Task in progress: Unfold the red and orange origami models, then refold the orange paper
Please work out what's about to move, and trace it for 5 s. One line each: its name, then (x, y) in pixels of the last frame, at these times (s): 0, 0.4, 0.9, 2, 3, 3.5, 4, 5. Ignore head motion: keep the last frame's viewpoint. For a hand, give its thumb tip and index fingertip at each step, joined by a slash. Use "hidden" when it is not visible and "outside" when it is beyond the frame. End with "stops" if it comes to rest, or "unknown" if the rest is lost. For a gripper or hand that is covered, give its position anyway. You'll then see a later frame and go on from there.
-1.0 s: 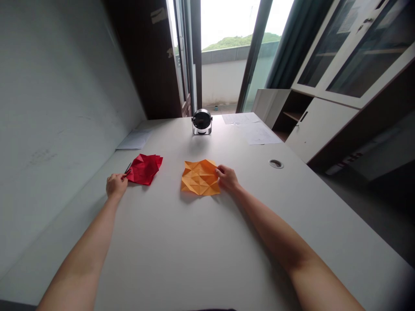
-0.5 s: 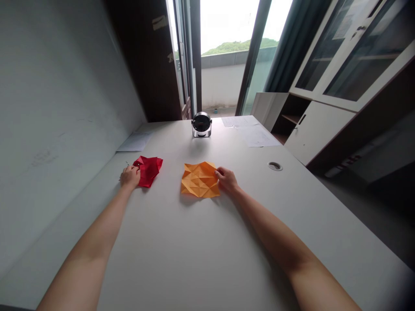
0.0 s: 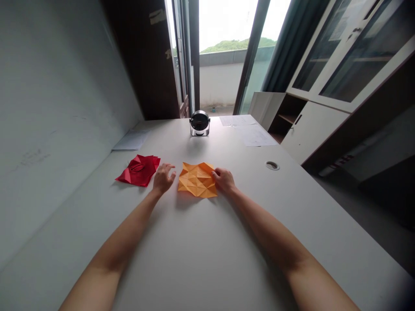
left hand: (174, 172)/(175, 168) (193, 183)/(195, 169) (195, 184)/(197, 176) (195, 180)/(191, 169) (185, 181)/(186, 177) (181, 178)/(183, 178) (180, 173)/(179, 173) (196, 191)/(199, 179)
right hand: (214, 172)/(215, 176) (215, 172)/(216, 172) (202, 179)/(199, 175) (202, 184)/(202, 169) (207, 183)/(205, 178) (208, 179)/(208, 180) (210, 174)/(209, 172) (205, 180)/(200, 172)

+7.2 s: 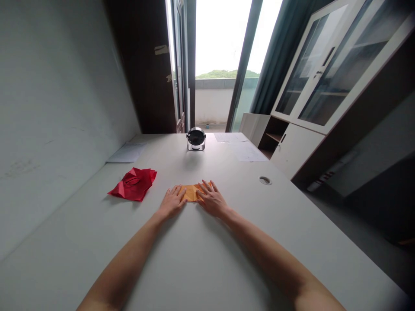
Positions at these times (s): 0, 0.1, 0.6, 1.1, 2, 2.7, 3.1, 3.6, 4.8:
left hand: (187, 199)/(186, 189) (186, 199)/(187, 190) (186, 199)/(187, 190) (186, 199)/(187, 190) (188, 200)/(194, 199) stops
right hand: (197, 201)/(196, 192) (198, 202)/(195, 194) (198, 204)/(193, 196) (203, 196)/(201, 191) (205, 192)/(205, 186) (207, 190)/(204, 188) (209, 190)/(203, 183) (203, 195)/(197, 191) (203, 196)/(203, 199)

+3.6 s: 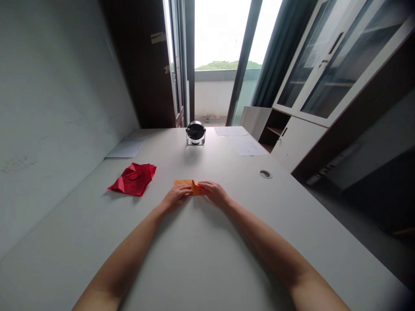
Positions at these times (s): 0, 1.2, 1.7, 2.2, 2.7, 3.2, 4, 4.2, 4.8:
right hand: (203, 190)/(197, 185) (203, 190)/(202, 193) (203, 191)/(201, 193) (201, 194)/(194, 190) (200, 194)/(194, 187) (200, 193)/(196, 192) (201, 194)/(196, 188) (201, 193)/(199, 191) (199, 195)/(201, 186)

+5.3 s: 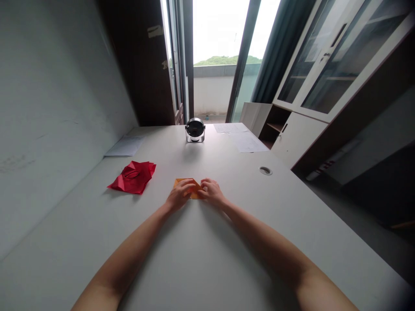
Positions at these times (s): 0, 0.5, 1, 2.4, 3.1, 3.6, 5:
orange origami paper: (193, 187) (192, 180) (192, 181) (195, 182) (189, 197) (188, 201) (187, 191)
left hand: (190, 192)/(196, 186) (182, 181)/(180, 171) (181, 182)/(182, 173) (186, 185)/(192, 183) (190, 188)/(192, 192) (190, 188)/(190, 191) (180, 181)/(181, 183)
right hand: (198, 191)/(201, 191) (203, 183)/(204, 185) (203, 183)/(204, 187) (204, 183)/(205, 187) (198, 192)/(202, 196) (198, 194)/(200, 197) (205, 181)/(206, 187)

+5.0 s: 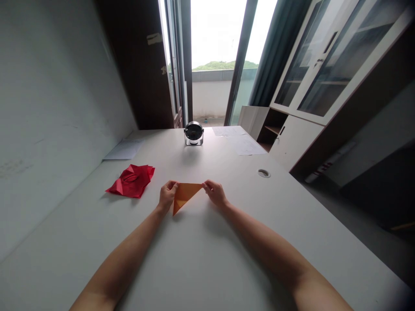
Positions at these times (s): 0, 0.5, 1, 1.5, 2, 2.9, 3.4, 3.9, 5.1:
orange origami paper: (185, 194) (189, 195) (191, 190) (193, 191) (192, 191) (193, 191) (198, 191) hidden (197, 194)
left hand: (179, 184)/(179, 186) (183, 186)/(184, 189) (182, 187)/(183, 187) (184, 188)/(185, 188) (183, 188)/(184, 187) (184, 190)/(185, 189) (186, 190)/(188, 189) (189, 190)/(189, 184) (192, 193)/(194, 184)
right hand: (204, 184)/(204, 190) (205, 182)/(205, 188) (201, 186)/(200, 188) (199, 189)/(199, 191) (197, 191)/(198, 194) (200, 194)/(199, 195) (198, 191)/(198, 191) unknown

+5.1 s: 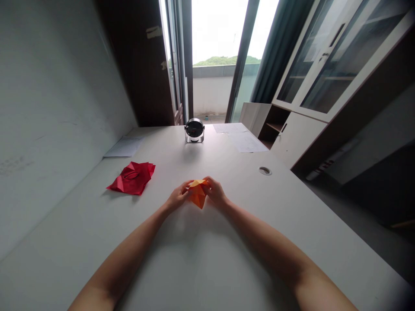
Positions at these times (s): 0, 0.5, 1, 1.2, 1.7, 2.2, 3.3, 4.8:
orange origami paper: (198, 192) (198, 192) (195, 192) (194, 191) (194, 188) (192, 186) (194, 190) (190, 203)
left hand: (193, 190)/(195, 182) (194, 194)/(196, 181) (190, 186)/(194, 183) (186, 183)/(193, 182) (185, 188)/(189, 184) (182, 189)/(187, 182) (188, 188)/(191, 184) (192, 191)/(192, 195)

